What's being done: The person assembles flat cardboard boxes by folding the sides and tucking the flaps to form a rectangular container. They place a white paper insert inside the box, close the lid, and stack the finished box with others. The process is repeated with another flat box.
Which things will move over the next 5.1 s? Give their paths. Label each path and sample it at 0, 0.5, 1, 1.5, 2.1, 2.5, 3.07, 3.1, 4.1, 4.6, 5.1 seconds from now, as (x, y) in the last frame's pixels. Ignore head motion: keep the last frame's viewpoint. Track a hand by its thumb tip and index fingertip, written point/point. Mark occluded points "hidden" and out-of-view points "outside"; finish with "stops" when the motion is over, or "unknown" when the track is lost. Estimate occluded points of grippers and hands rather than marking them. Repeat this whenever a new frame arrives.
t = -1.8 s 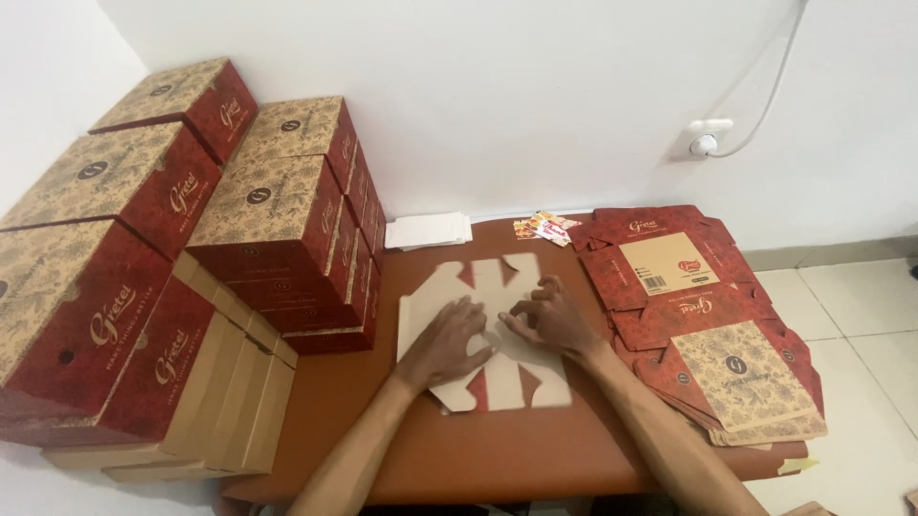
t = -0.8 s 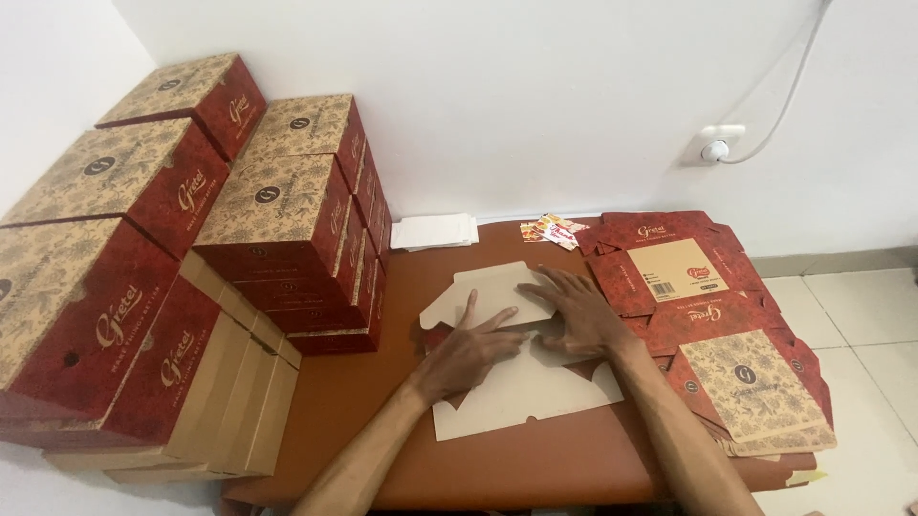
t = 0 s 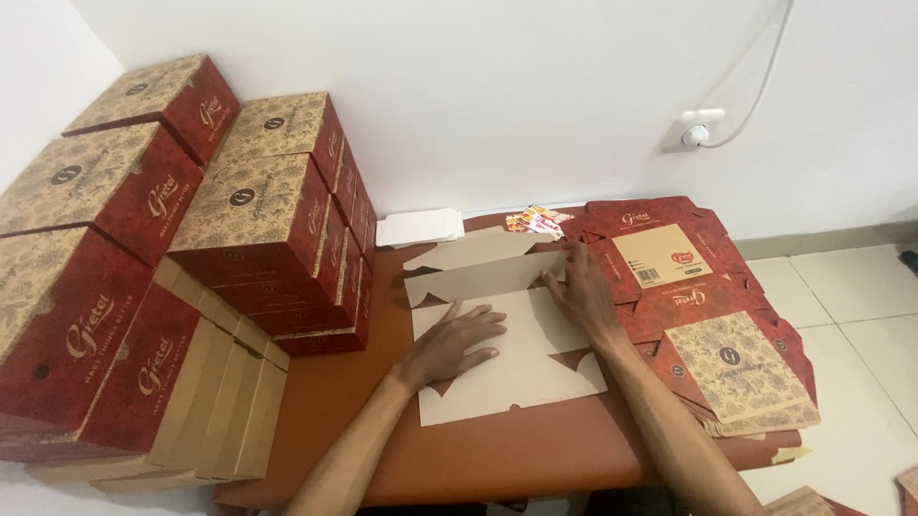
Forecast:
small red and tan cardboard box: (502, 327) (503, 327) (499, 326) (501, 324) (496, 323) (492, 325) (490, 323) (490, 323) (490, 324) (486, 337) (489, 329)
left hand: (496, 351)/(505, 334) (496, 352)/(505, 334) (498, 351)/(509, 332) (497, 352)/(506, 334) (497, 351)/(506, 330) (437, 298)/(433, 303) (429, 288)/(427, 303) (430, 288)/(426, 305) (474, 337)/(471, 319) (464, 365)/(471, 324) (471, 369)/(472, 304)
right hand: (543, 274)/(564, 245) (559, 275)/(585, 242) (544, 267)/(559, 249) (558, 258)/(576, 251) (514, 303)/(502, 292) (506, 346)/(503, 307) (509, 357)/(502, 305) (509, 357)/(502, 305) (513, 331)/(500, 308) (529, 281)/(552, 236) (562, 270)/(554, 254)

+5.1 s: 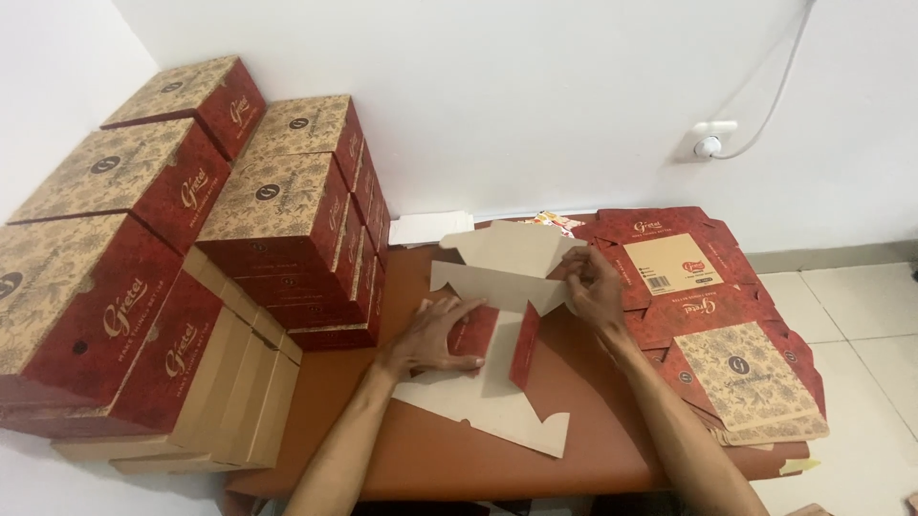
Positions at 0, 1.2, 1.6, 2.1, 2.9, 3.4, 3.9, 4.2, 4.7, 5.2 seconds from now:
small red and tan cardboard box: (499, 330) (536, 302) (529, 291) (541, 285) (542, 285) (544, 284) (540, 281) (536, 279) (521, 277) (522, 276)
left hand: (480, 368)/(484, 305) (476, 312)/(477, 307) (449, 295)/(448, 271) (461, 353)/(479, 316) (484, 327)/(471, 327) (492, 336)/(490, 306) (489, 323)/(490, 305) (495, 320)/(497, 305) (496, 322)/(497, 307) (501, 331)/(503, 317)
right hand: (573, 274)/(566, 258) (587, 274)/(578, 260) (545, 327)/(534, 317) (535, 317)/(531, 305) (506, 321)/(504, 317) (505, 332)/(501, 323) (597, 375)/(559, 311) (575, 323)/(566, 315) (522, 311)/(519, 297) (520, 324)/(518, 312)

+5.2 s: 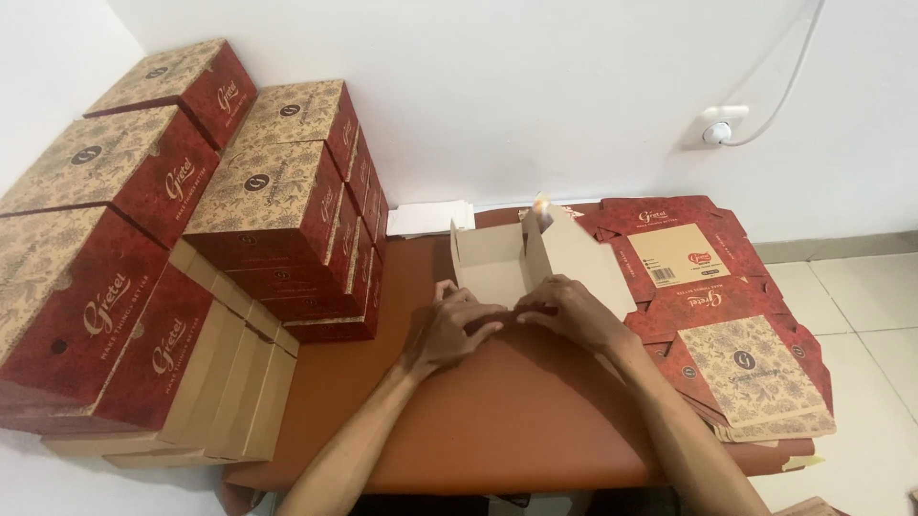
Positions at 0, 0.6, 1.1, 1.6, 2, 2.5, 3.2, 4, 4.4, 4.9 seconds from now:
small red and tan cardboard box: (524, 269) (515, 291) (490, 326) (491, 327) (492, 313) (484, 286) stops
left hand: (501, 325)/(503, 311) (513, 352)/(515, 344) (439, 277)/(445, 270) (435, 317)/(463, 301) (464, 349)/(469, 324) (490, 320)/(499, 310) (497, 331)/(500, 331) (488, 315)/(494, 297) (440, 294)/(476, 298) (441, 333)/(456, 326)
right hand: (521, 319)/(518, 307) (528, 351)/(538, 343) (519, 398)/(510, 388) (545, 326)/(542, 332) (552, 311)/(535, 299) (520, 345)/(512, 330) (512, 303)/(518, 295) (509, 313)/(524, 314) (510, 306)/(511, 295) (508, 305)/(510, 297)

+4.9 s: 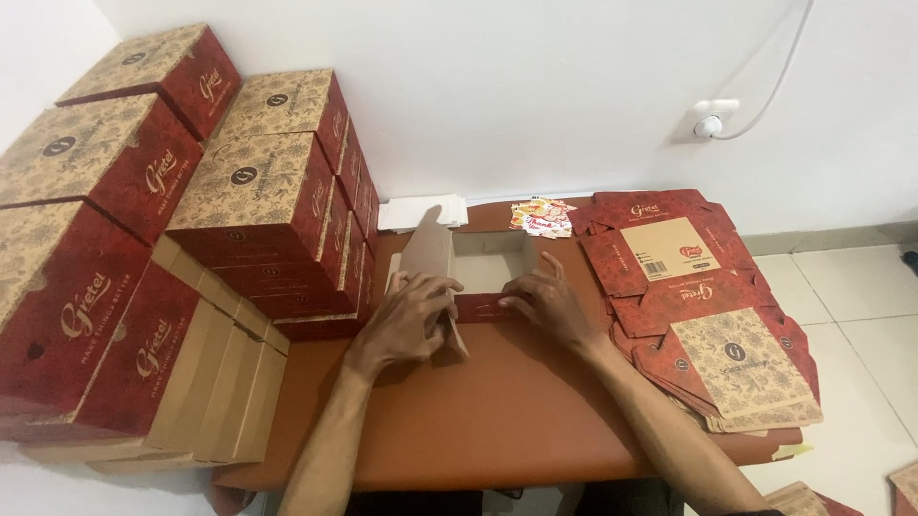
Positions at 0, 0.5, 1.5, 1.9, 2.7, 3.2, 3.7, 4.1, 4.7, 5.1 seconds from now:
small red and tan cardboard box: (482, 277) (480, 278) (476, 280) (478, 282) (488, 314) (495, 321) (492, 294) (493, 282) (500, 282) (498, 287)
left hand: (434, 330)/(449, 321) (461, 303)/(450, 303) (468, 311)/(457, 311) (472, 327)/(472, 319) (412, 285)/(438, 265) (432, 285)/(414, 258) (427, 267)/(424, 258) (430, 277)/(432, 273) (452, 283)/(448, 273) (454, 288)/(448, 295)
right hand: (502, 300)/(503, 292) (500, 309)/(499, 300) (495, 312)/(500, 305) (489, 322)/(491, 315) (539, 257)/(538, 247) (538, 252)/(539, 250) (572, 242)/(573, 231) (550, 256)/(553, 250) (552, 259)/(555, 239) (546, 277)/(550, 229)

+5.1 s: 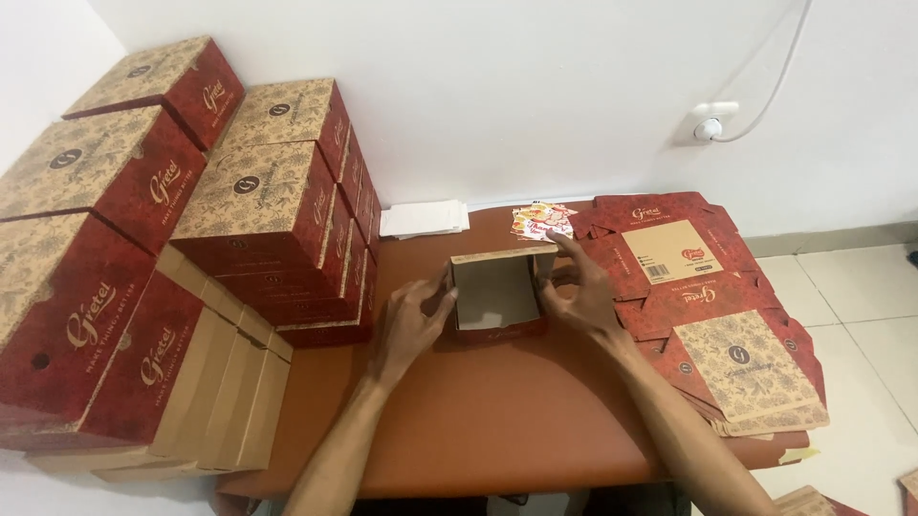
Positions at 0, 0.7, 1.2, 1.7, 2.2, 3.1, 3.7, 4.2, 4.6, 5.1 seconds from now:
left hand: (454, 293)/(448, 300) (458, 322)/(463, 271) (485, 324)/(485, 275) (478, 317)/(489, 287) (472, 316)/(488, 294) (482, 322)/(485, 288) stops
right hand: (546, 281)/(549, 234) (543, 288)/(536, 265) (524, 328)/(517, 276) (513, 314)/(500, 277) (530, 292)/(502, 280) (536, 284)/(499, 277) (532, 288)/(504, 276) stops

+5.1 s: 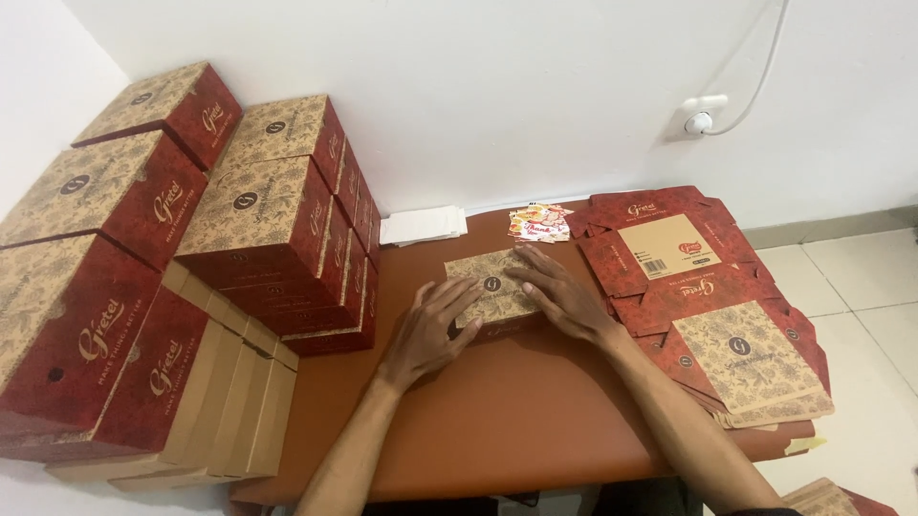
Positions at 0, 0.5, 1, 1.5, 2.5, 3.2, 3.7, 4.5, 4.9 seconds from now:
small red and tan cardboard box: (496, 292) (496, 293) (494, 290) (494, 290) (489, 290) (489, 293) (489, 254) (284, 106) (255, 99)
left hand: (478, 321)/(486, 288) (483, 320)/(485, 289) (486, 326)/(483, 287) (491, 328)/(484, 284) (486, 330)/(479, 287) (489, 334)/(467, 269) (470, 307)/(427, 246) (464, 302)/(444, 257) (465, 300)/(447, 258)
right hand: (524, 287)/(503, 273) (522, 289)/(502, 271) (532, 279)/(505, 264) (535, 273)/(509, 258) (479, 219)/(470, 207) (498, 219)/(495, 207) (509, 282)/(501, 218) (303, 125)/(307, 71) (306, 131)/(317, 118)

